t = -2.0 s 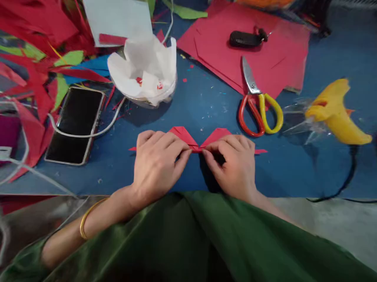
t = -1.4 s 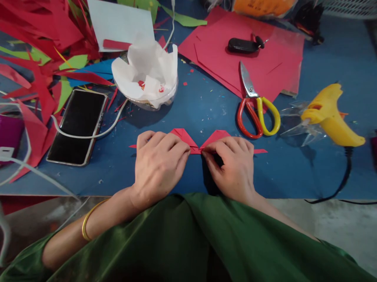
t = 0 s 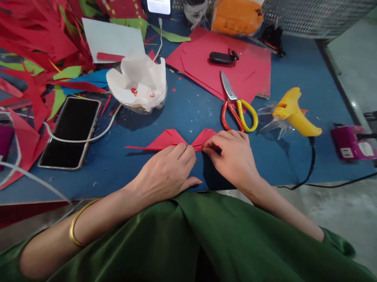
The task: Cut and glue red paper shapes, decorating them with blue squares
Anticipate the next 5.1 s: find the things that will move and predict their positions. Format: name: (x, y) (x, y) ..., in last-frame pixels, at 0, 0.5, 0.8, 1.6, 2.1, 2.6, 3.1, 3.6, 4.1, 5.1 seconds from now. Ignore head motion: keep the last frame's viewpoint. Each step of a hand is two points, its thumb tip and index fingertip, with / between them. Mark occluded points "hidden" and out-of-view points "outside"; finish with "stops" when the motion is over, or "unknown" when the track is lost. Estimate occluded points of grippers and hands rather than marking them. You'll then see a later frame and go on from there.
left hand: (201, 180)/(192, 156) (201, 180)/(200, 150) (201, 183)/(202, 149) (204, 178)/(207, 148) (203, 177)/(206, 148) (201, 178)/(195, 150) (195, 175)/(193, 152) (195, 177)/(193, 151) (195, 175)/(194, 151) (171, 147)/(169, 151)
right hand: (206, 147)/(207, 151) (212, 146)/(213, 150) (216, 146)/(217, 150) (234, 145)/(235, 149) (252, 142)/(250, 145) (202, 171)/(205, 146) (197, 174)/(202, 151) (202, 168)/(210, 149) (223, 165)/(234, 143) (185, 171)/(181, 152)

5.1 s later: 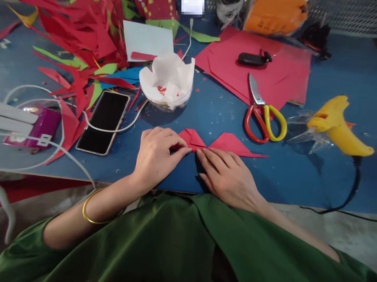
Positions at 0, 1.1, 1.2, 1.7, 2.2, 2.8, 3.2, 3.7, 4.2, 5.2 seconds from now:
folded red paper shape: (207, 146) (207, 146) (206, 146) (207, 147) (206, 147) (203, 141) (240, 64) (223, 86) (232, 105) (231, 109)
left hand: (189, 145)/(186, 149) (162, 139)/(157, 145) (159, 140)/(158, 145) (194, 172)/(191, 151) (155, 162)/(156, 147) (176, 52)/(182, 49) (235, 44)/(222, 97) (225, 72)/(221, 92) (234, 97)/(225, 107) (230, 111)/(224, 107)
right hand: (200, 172)/(198, 152) (198, 171)/(191, 151) (198, 171)/(191, 151) (199, 170)/(192, 151) (201, 170)/(192, 152) (205, 151)/(204, 156) (258, 78)/(247, 86) (254, 78)/(260, 63) (226, 105)/(235, 104) (231, 99)/(237, 102)

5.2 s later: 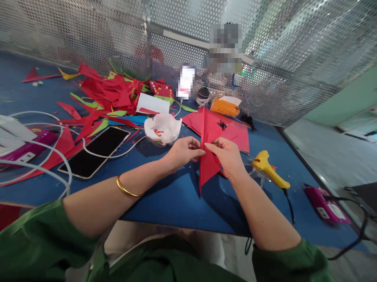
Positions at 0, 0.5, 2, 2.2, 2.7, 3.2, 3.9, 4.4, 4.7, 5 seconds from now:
folded red paper shape: (205, 150) (204, 150) (200, 149) (199, 145) stops
yellow hot glue gun: (267, 168) (267, 168) (228, 151) (227, 157) stops
left hand: (205, 152)/(201, 149) (201, 149)/(206, 146) (199, 148)/(202, 144) (197, 145)/(201, 141) (199, 148)/(203, 144) stops
right hand: (205, 144)/(209, 147) (204, 142)/(206, 146) (216, 159)/(214, 158) (217, 164)/(214, 164) (218, 164)/(215, 169) stops

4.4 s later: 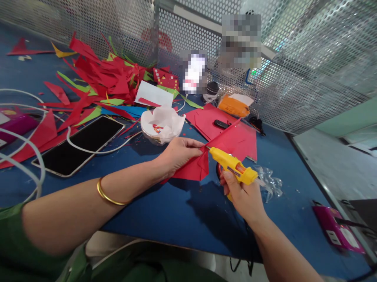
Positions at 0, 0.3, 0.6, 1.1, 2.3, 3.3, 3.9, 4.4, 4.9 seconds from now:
folded red paper shape: (206, 150) (205, 149) (204, 149) (205, 149) (205, 150) (204, 151) (205, 151) (210, 153) (211, 157)
yellow hot glue gun: (233, 167) (233, 167) (232, 168) (234, 166) (232, 168) (279, 163) (277, 179) (292, 197) (292, 197)
left hand: (203, 153)/(207, 148) (203, 153)/(207, 148) (203, 152)/(207, 148) (204, 153)/(208, 148) (204, 154)/(208, 149) (204, 152)/(205, 147) (205, 154)/(207, 147) (207, 155)/(210, 147) (209, 147)/(210, 156)
right hand: (223, 171)/(222, 182) (222, 171)/(222, 182) (221, 173)/(220, 180) (224, 170)/(224, 182) (222, 172)/(222, 184) (266, 164)/(254, 168) (269, 183)/(277, 179) (226, 161)/(226, 155) (215, 157)/(217, 157)

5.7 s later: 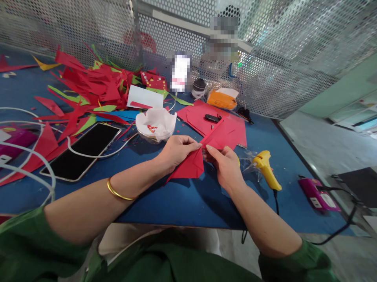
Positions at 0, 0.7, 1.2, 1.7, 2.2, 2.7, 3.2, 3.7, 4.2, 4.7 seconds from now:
folded red paper shape: (202, 146) (202, 150) (204, 150) (204, 149) (193, 159) (176, 165) (178, 168) (177, 164) (167, 162) (153, 168)
yellow hot glue gun: (266, 168) (266, 168) (266, 168) (266, 168) (266, 168) (266, 168) (265, 165) (284, 160) (228, 121) (210, 137)
left hand: (203, 144)/(199, 149) (204, 146)/(200, 154) (206, 148)/(200, 156) (206, 146)/(200, 154) (204, 141)/(203, 142) (200, 143)/(202, 142) (203, 146)/(207, 145) (200, 139)/(203, 140) (193, 137)/(193, 137) (184, 141)/(184, 141)
right hand: (207, 145)/(206, 146) (205, 148)/(205, 148) (209, 146)/(210, 147) (207, 147)/(208, 147) (198, 153)/(200, 153) (253, 158)/(256, 148) (264, 175)/(265, 165) (271, 167)/(276, 161) (213, 131)/(207, 133) (202, 145)/(199, 147)

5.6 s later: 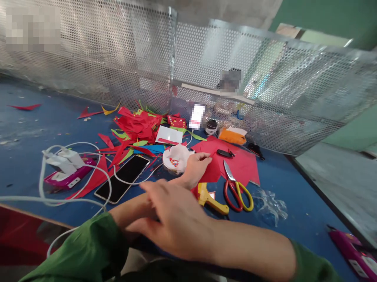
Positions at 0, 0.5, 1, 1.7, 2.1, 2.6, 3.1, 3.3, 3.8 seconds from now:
folded red paper shape: (200, 179) (219, 183) (196, 188) (187, 183) (181, 192) stops
yellow hot glue gun: (209, 198) (209, 198) (209, 198) (241, 176) (237, 186) (230, 193) (224, 191) stops
left hand: (212, 159)/(214, 158) (231, 162)/(235, 160) (214, 166)/(217, 165) (208, 161)/(210, 162) (202, 172)/(205, 172) stops

